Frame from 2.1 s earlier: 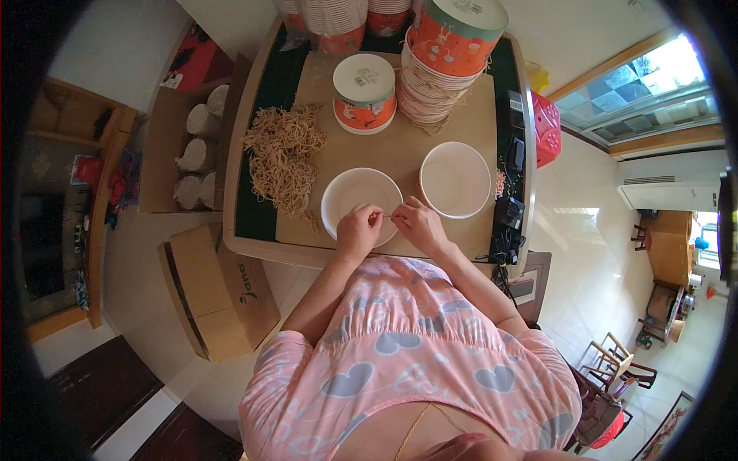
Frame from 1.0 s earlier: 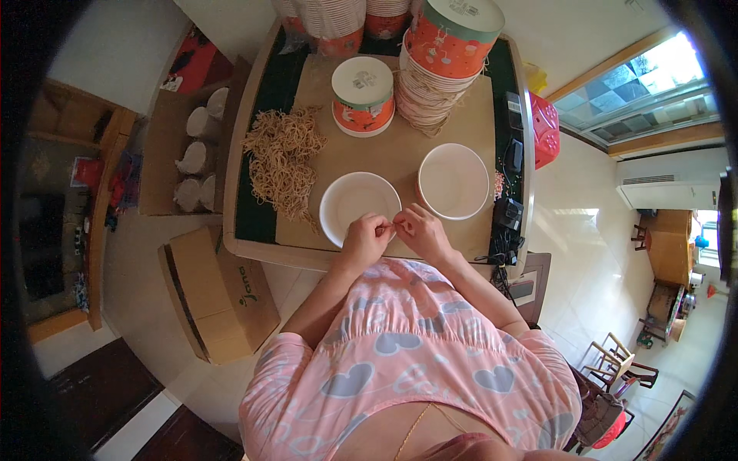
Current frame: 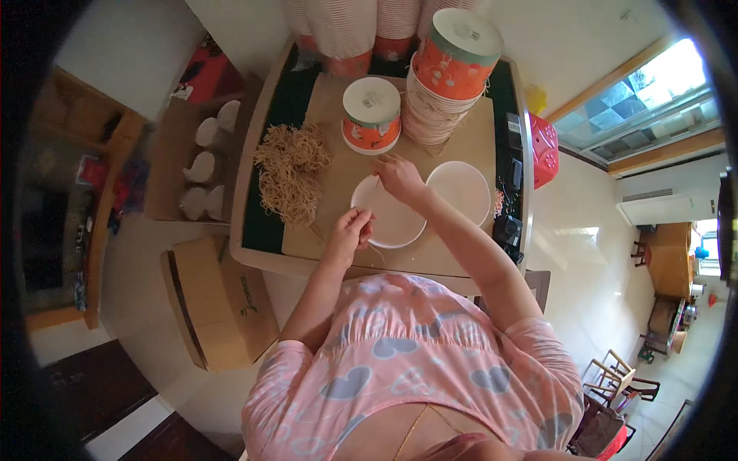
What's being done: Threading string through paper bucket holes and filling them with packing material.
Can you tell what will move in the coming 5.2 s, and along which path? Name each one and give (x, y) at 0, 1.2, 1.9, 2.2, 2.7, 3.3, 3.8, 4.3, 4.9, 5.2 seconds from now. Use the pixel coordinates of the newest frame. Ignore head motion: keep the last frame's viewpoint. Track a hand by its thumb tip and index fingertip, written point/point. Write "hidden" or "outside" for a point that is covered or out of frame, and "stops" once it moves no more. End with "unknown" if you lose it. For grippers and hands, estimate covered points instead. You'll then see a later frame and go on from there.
orange paper bucket: (387, 211) (378, 207) (379, 214) (380, 214) (374, 204) (368, 220) (363, 201) (364, 200) (368, 209) (368, 215)
tan paper string: (371, 198) (410, 230) (421, 242) (399, 267) (390, 265) (387, 220) (389, 217) (390, 217) (397, 222) (404, 229)
left hand: (369, 214)/(374, 220) (373, 235)/(378, 239) (368, 243)/(365, 248) (379, 229)/(379, 223) (383, 241)/(381, 238) (380, 223)/(378, 214) (382, 222)/(386, 209) (385, 223)/(389, 206) (393, 225)/(398, 214) (398, 227)/(399, 224)
right hand: (382, 174)/(378, 170) (444, 213)/(442, 206) (466, 216)/(463, 211) (417, 275)/(417, 277) (400, 272)/(400, 276) (396, 221)/(397, 216) (397, 220)/(399, 218) (397, 220)/(399, 220) (401, 223)/(403, 223) (408, 226)/(408, 229)

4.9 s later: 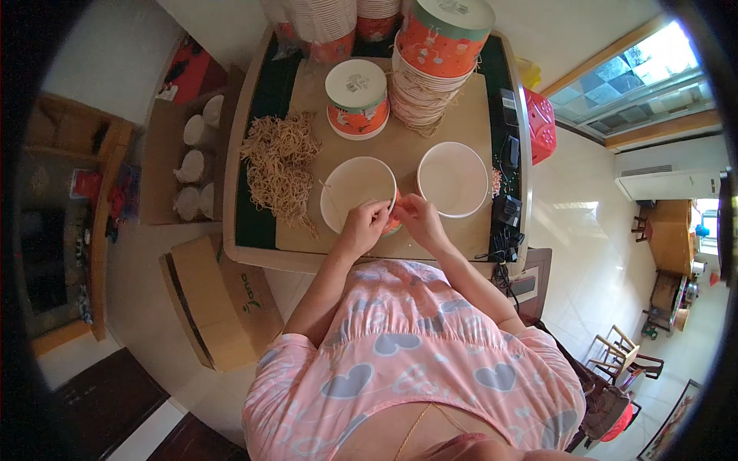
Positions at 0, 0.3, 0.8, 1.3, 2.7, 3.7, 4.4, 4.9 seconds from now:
orange paper bucket: (360, 197) (361, 203) (377, 208) (378, 208) (365, 214) (381, 222) (378, 221) (378, 228)
tan paper string: (392, 209) (399, 215) (402, 211) (403, 216) (399, 219) (408, 234) stops
left hand: (387, 213)/(392, 201) (393, 214)/(394, 211) (398, 208)/(401, 209) (398, 211)/(402, 218) (386, 210)/(389, 214) (407, 229)/(401, 234) (404, 224)/(405, 230) (408, 230)/(403, 236)
right hand: (396, 209)/(398, 209) (404, 213)/(403, 215) (412, 212)/(410, 207) (408, 221)/(409, 216) (410, 221)/(410, 218) (412, 243)/(415, 240) stops

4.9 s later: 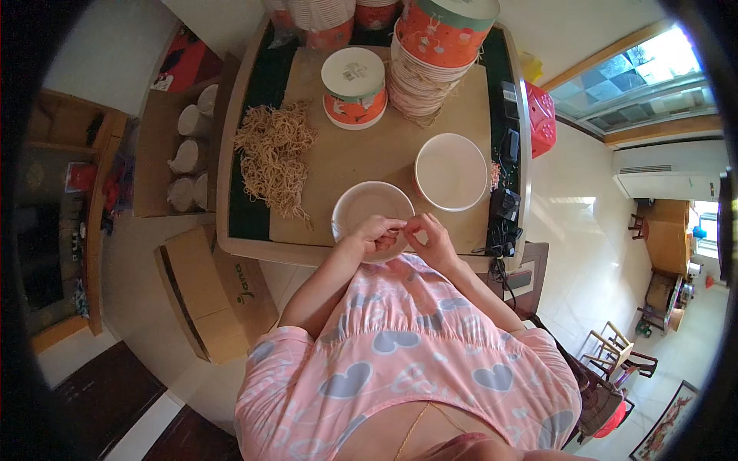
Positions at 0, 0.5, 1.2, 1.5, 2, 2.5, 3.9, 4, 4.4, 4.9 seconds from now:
orange paper bucket: (374, 220) (368, 218) (359, 221) (356, 222) (357, 221) (356, 221) (352, 221) (351, 221) (351, 224) (354, 212)
tan paper string: (405, 227) (408, 220) (403, 219) (399, 218) (395, 227) (397, 227) (392, 218) (392, 218) (389, 222) (388, 224)
left hand: (404, 223)/(400, 229) (401, 221)/(403, 220) (400, 221)/(403, 219) (397, 217)/(398, 216) (388, 222)/(390, 225) (390, 223)/(390, 226) (392, 224)/(392, 224) (392, 225)/(390, 226) (389, 229)/(386, 228) (388, 227)/(383, 225)
right hand: (409, 234)/(412, 228) (414, 219)/(417, 211) (410, 221)/(415, 201) (410, 221)/(413, 204) (396, 235)/(403, 225) (403, 234)/(404, 230) (398, 218)/(399, 214) (396, 220)/(397, 215) (394, 224)/(393, 220) (395, 228)/(394, 223)

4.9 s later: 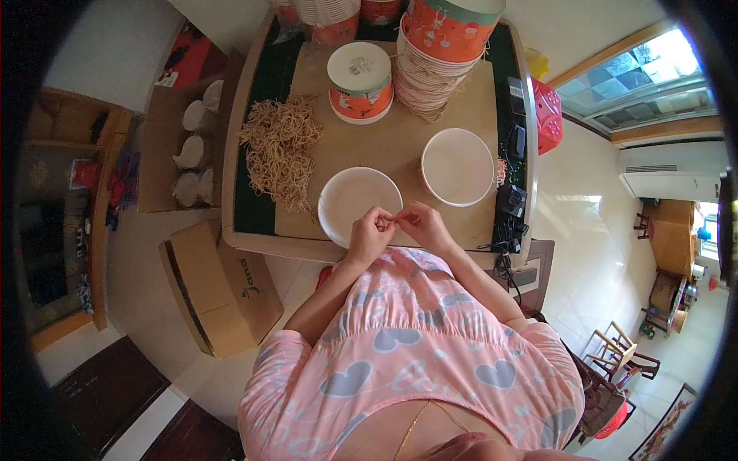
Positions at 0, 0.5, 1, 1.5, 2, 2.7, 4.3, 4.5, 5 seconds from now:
orange paper bucket: (360, 206) (359, 213) (358, 213) (358, 213) (359, 213) (359, 216) (359, 220) stops
left hand: (394, 222)/(388, 219) (393, 221)/(390, 219) (389, 217)/(387, 217) (388, 216)/(387, 217) (383, 217)/(385, 219) stops

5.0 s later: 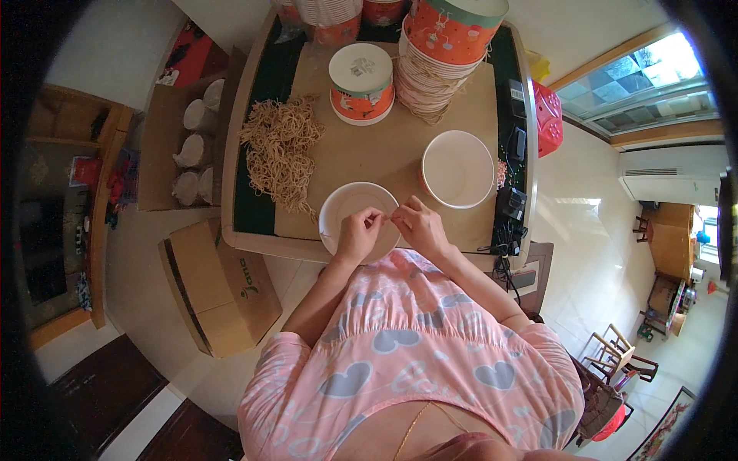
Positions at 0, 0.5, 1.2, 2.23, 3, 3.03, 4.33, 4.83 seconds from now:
orange paper bucket: (360, 222) (359, 222) (361, 221) (365, 223) outside outside (455, 15) (455, 15)
orange paper bucket: (458, 169) (458, 169) (458, 169) (458, 169) (458, 169) (458, 169) (400, 178) (402, 173)
tan paper string: (387, 217) (384, 214) (405, 223) hidden hidden hidden hidden hidden
left hand: (382, 216)/(381, 218) (379, 213)/(379, 214) (404, 233)/(407, 230) (332, 207)/(339, 213) outside outside (296, 142)/(294, 145) (236, 97)/(240, 98)
right hand: (397, 219)/(400, 218) (395, 220)/(397, 216) (407, 214)/(407, 208) (393, 206)/(393, 209) outside outside (442, 173)/(448, 159) (450, 166)/(443, 159)

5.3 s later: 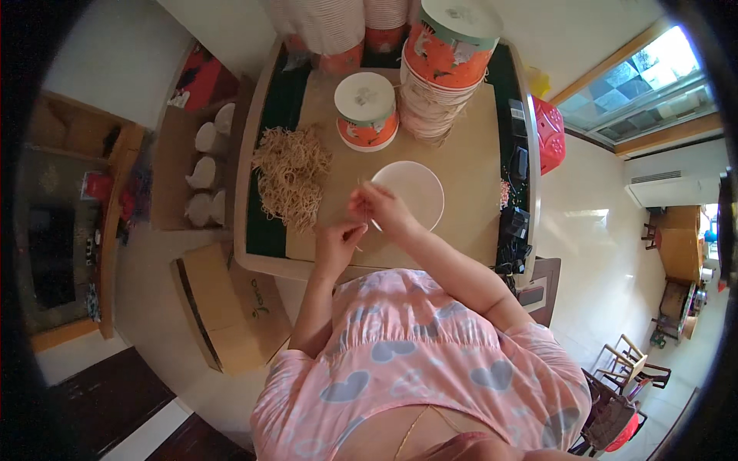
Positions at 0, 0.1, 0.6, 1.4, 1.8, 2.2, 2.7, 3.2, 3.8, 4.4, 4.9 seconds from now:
orange paper bucket: (409, 196) (409, 196) (409, 196) (409, 196) (397, 186) (395, 184) (394, 201) (397, 208) (401, 203) (393, 197) (380, 192)
tan paper string: (363, 225) (372, 223) (420, 232) (419, 254) (420, 247) (425, 252) (426, 242) (425, 245) (429, 240) (431, 236) (418, 240)
left hand: (361, 229)/(360, 224) (358, 237)/(358, 233) (402, 245)/(411, 250) (396, 222)/(413, 225) (420, 231)/(427, 222) (412, 223)/(416, 212) (395, 203)/(396, 197) (388, 220)/(398, 196) (377, 196)/(380, 181) (388, 209)/(388, 198) (394, 206)/(394, 197)
right hand: (362, 185)/(351, 196) (387, 170)/(377, 182) (417, 256)/(414, 259) (434, 278)/(437, 279) (416, 236)/(418, 218) (427, 227)/(427, 229) (423, 219)/(423, 208) (421, 219)/(422, 211) (434, 210)/(434, 209) (432, 205)/(434, 204) (408, 210)/(407, 204)

